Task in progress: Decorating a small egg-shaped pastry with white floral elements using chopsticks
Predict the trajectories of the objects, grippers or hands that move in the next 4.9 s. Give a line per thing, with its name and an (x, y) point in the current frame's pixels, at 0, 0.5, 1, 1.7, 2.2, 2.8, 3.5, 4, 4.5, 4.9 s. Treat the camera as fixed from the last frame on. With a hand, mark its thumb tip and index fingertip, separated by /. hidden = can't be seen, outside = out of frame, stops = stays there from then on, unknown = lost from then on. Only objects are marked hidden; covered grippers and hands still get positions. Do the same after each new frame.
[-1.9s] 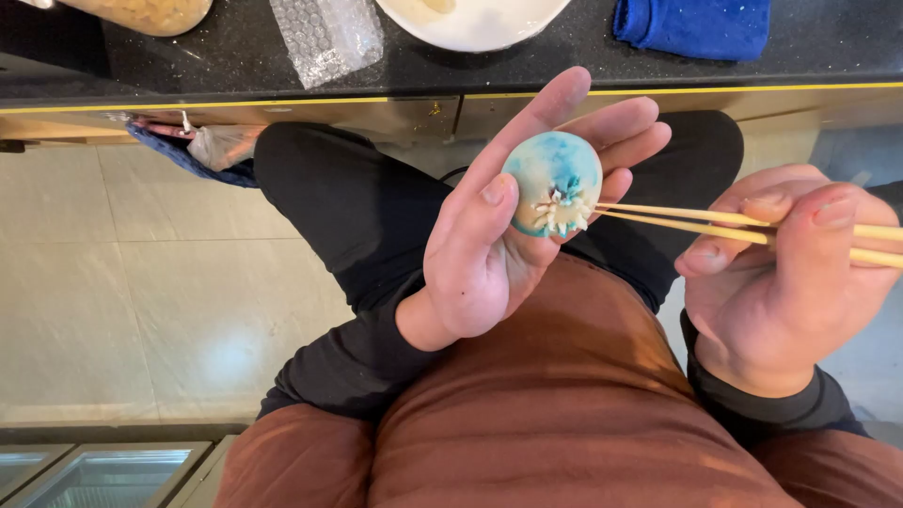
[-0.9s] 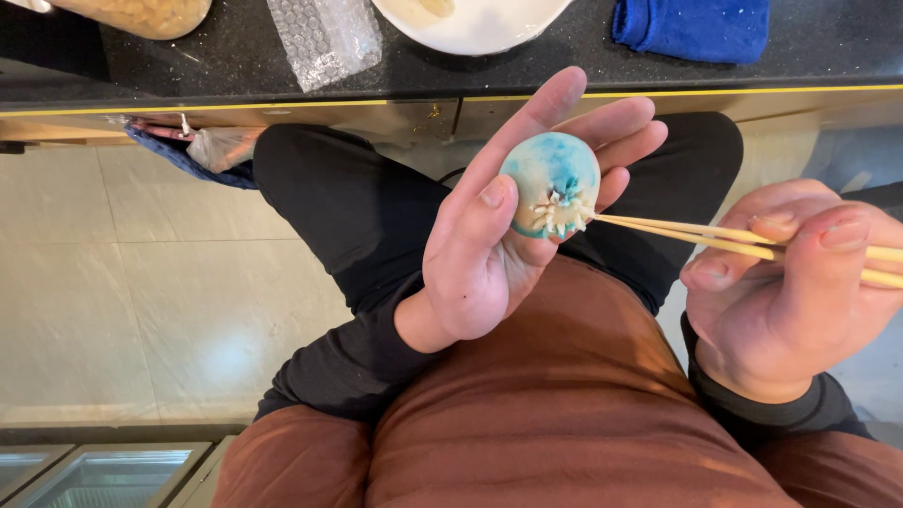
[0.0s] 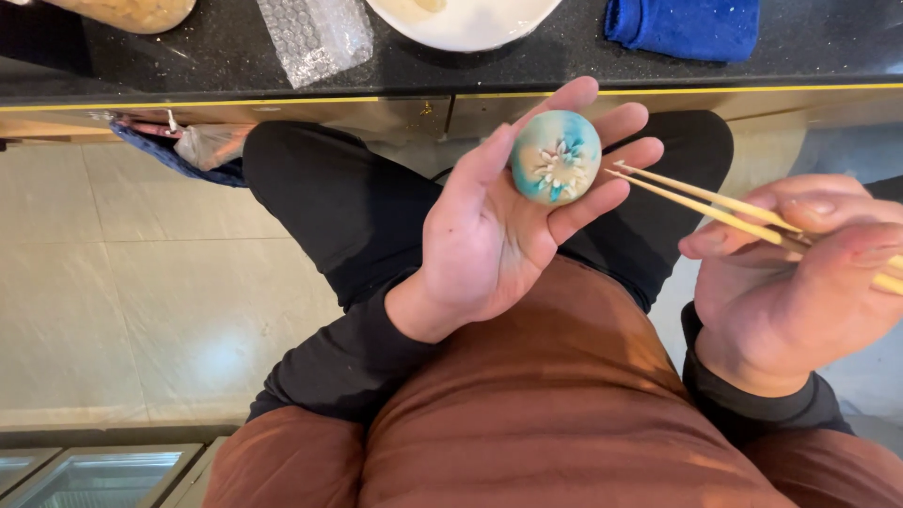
blue and white flower pastry: (556, 158) (581, 182) (580, 187) (581, 188) (579, 192) (578, 189) (568, 180) (566, 182) (566, 187) (567, 190)
pair of wooden chopsticks: (776, 229) (798, 258) (787, 261) (782, 259) (782, 258) (777, 255) (772, 239) stops
left hand: (512, 130)/(594, 86) (536, 155)/(621, 101) (530, 155)/(621, 107) (527, 156)/(622, 107) (528, 158)/(621, 113) (529, 153)/(624, 108) (525, 156)/(614, 96) (522, 157)/(608, 98) (521, 163)/(612, 103) (525, 167)/(615, 106)
right hand: (888, 235)/(806, 210) (872, 257)/(820, 259) (893, 272)/(809, 250) (874, 263)/(803, 249) (882, 267)/(802, 251) (873, 257)/(796, 244) (871, 216)/(790, 227) (854, 223)/(783, 220) (853, 210)/(776, 219) (850, 213)/(782, 222)

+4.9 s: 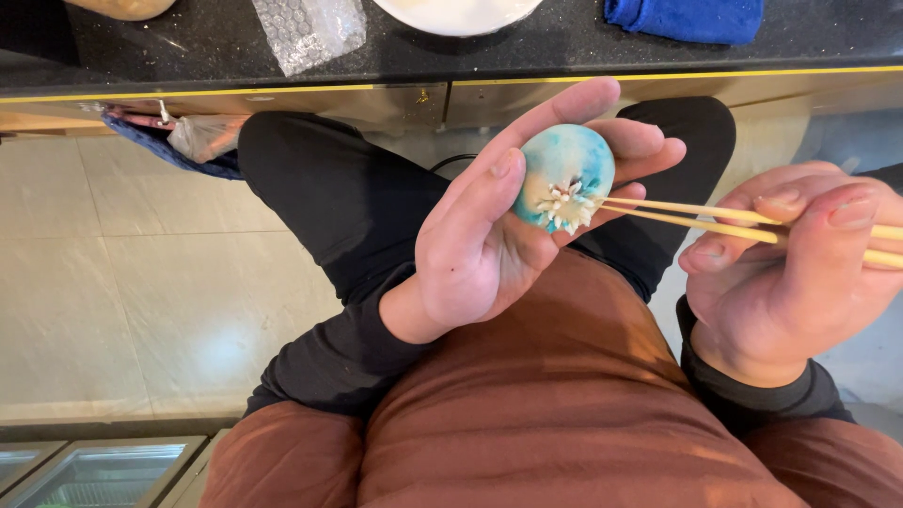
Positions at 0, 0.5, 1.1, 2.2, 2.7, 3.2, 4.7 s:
blue and white flower pastry: (564, 178) (567, 179) (568, 174) (565, 161) (533, 134) (533, 122) (505, 150)
pair of wooden chopsticks: (770, 229) (771, 231) (769, 230) (798, 232) (766, 64) (778, 82) outside
left hand: (521, 154)/(613, 91) (524, 157)/(609, 92) (525, 152)/(609, 88) (521, 147)/(594, 74) (500, 107)/(555, 75) (500, 96)/(555, 68) (459, 129)/(523, 62)
right hand: (855, 199)/(784, 209) (853, 206)/(786, 214) (859, 211)/(794, 218) (891, 202)/(812, 222) (755, 24)/(749, 24) (752, 83)/(728, 85) outside

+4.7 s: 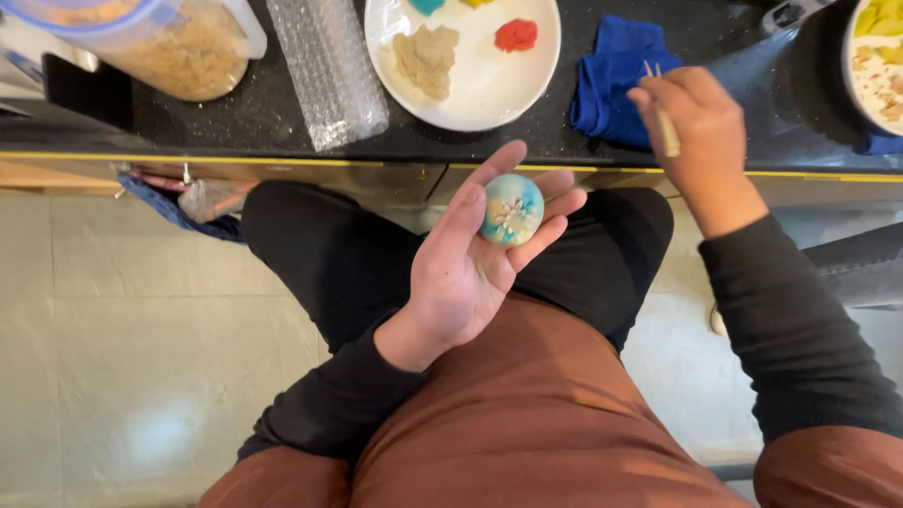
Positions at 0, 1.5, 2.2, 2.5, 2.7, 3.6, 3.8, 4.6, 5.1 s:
blue and white flower pastry: (511, 209) (512, 229) (529, 236) (532, 237) (531, 236) (539, 231) stops
pair of wooden chopsticks: (662, 113) (703, 190) (734, 187) (741, 186) (734, 192) (664, 309) (663, 306) (671, 295) (665, 299)
left hand: (479, 191)/(523, 147) (503, 233)/(540, 187) (530, 255)/(560, 184) (524, 261)/(562, 178) (535, 258)/(562, 178) (529, 283)/(558, 163) (527, 285)/(555, 165) (530, 271)/(556, 168) (530, 264)/(555, 165)
right hand: (634, 90)/(645, 83) (690, 152)/(668, 166) (754, 164)/(729, 165) (774, 170)/(747, 159) (781, 179)/(762, 148) (589, 305)/(580, 230) (591, 290)/(576, 221) (584, 284)/(580, 221) (583, 289)/(581, 233)

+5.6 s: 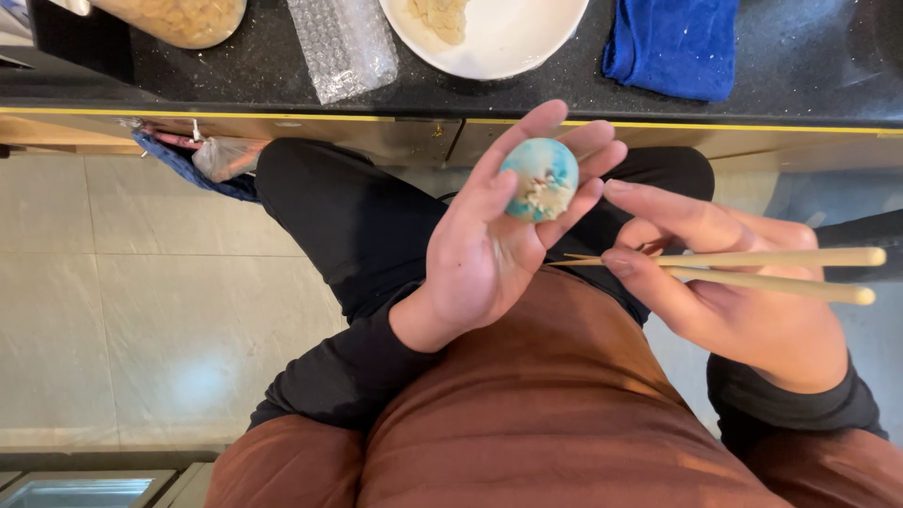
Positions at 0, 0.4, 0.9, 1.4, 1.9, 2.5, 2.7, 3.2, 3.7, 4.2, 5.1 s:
pair of wooden chopsticks: (717, 268) (662, 268) (673, 271) (653, 278) (653, 281) (652, 288) (641, 292) (658, 292) (780, 227) (814, 179) (751, 225)
left hand: (517, 171)/(561, 109) (504, 170)/(552, 114) (498, 168)/(547, 116) (492, 165)/(542, 117) (495, 162)/(547, 115) (504, 164)/(554, 117) (507, 169)/(553, 116) (514, 174)/(554, 112) (544, 233)/(543, 104) (515, 170)/(560, 109) (506, 152)/(577, 112)
right hand: (619, 248)/(626, 190) (582, 260)/(582, 186) (587, 260)/(587, 191) (572, 269)/(567, 210) (575, 266)/(559, 221) (572, 279)/(551, 236) (565, 289)/(549, 238) (576, 278)/(560, 229) (814, 220)/(794, 189) (890, 170)/(836, 169) (870, 231)/(792, 205)

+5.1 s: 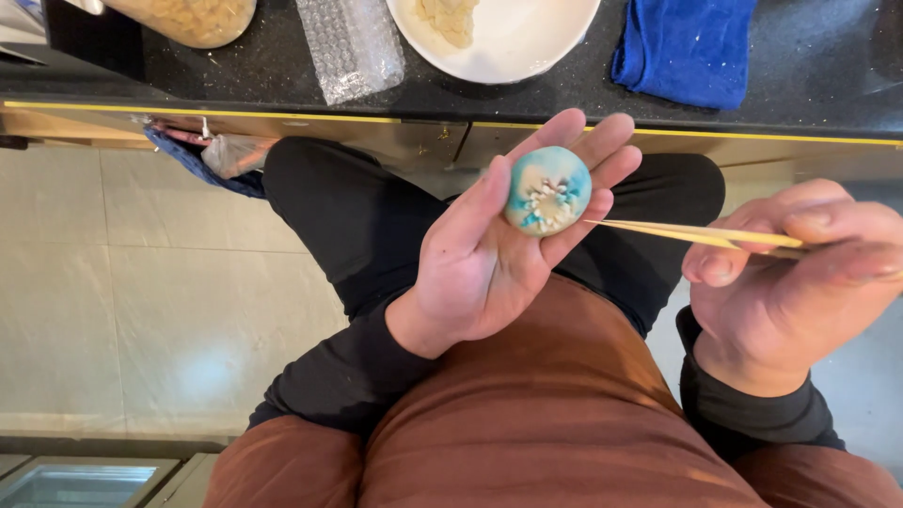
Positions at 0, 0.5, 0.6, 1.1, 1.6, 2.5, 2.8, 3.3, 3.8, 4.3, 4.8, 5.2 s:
blue and white flower pastry: (547, 190) (546, 193) (547, 193) (529, 167) (555, 203) (556, 205) (558, 205) (558, 204) (549, 200) (530, 190) (530, 191) (533, 197)
pair of wooden chopsticks: (755, 240) (757, 253) (761, 276) (734, 264) (751, 265) (744, 270) (743, 268) (743, 266) (741, 264) (732, 279) (749, 262) (740, 237)
left hand: (506, 160)/(580, 121) (500, 171)/(568, 110) (501, 180)/(556, 105) (494, 143)/(531, 114) (511, 174)/(580, 131) (512, 175)/(578, 133) (511, 176)/(579, 133) (512, 174)/(583, 130) (502, 166)/(575, 129) (566, 236)/(540, 121) (523, 223)/(535, 122) (493, 212)/(547, 131)
right hand: (877, 251)/(798, 221) (850, 264)/(801, 240) (873, 314)/(817, 271) (748, 229)/(761, 243) (793, 241)/(804, 220) (838, 281)/(779, 249) (828, 274)/(771, 245) (825, 269)/(772, 243) (746, 234)/(844, 279) (781, 276)/(729, 267) (860, 257)/(790, 248) (820, 206)/(752, 217)

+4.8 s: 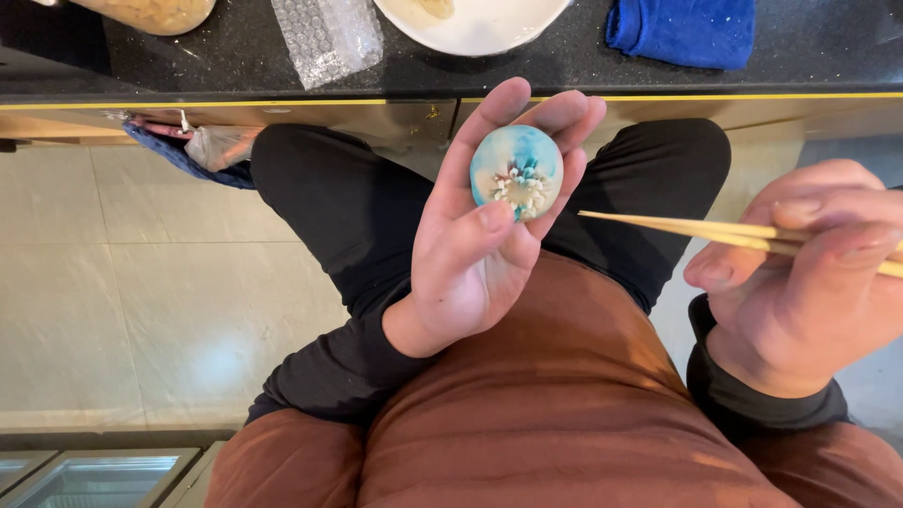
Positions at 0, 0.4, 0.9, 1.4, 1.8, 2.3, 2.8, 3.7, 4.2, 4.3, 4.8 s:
pair of wooden chopsticks: (755, 237) (745, 210) (735, 210) (732, 215) (728, 217) (722, 214) (721, 215) (724, 212) (738, 222) stops
left hand: (508, 208)/(520, 95) (475, 197)/(533, 105) (473, 196)/(528, 113) (472, 201)/(522, 116) (470, 203)/(516, 116) (468, 204)/(514, 116) (461, 205)/(514, 122) (469, 193)/(520, 119) (471, 196)/(525, 119) (473, 195)/(527, 119) (467, 192)/(522, 113)
right hand: (879, 229)/(800, 219) (834, 173)/(759, 187) (808, 174)/(729, 198) (796, 180)/(728, 199) (793, 180)/(714, 204) (776, 176)/(708, 198) (771, 180)/(708, 200) (767, 173)/(691, 210) (768, 187)/(701, 220) (766, 186)/(700, 231) (779, 194)/(715, 219)

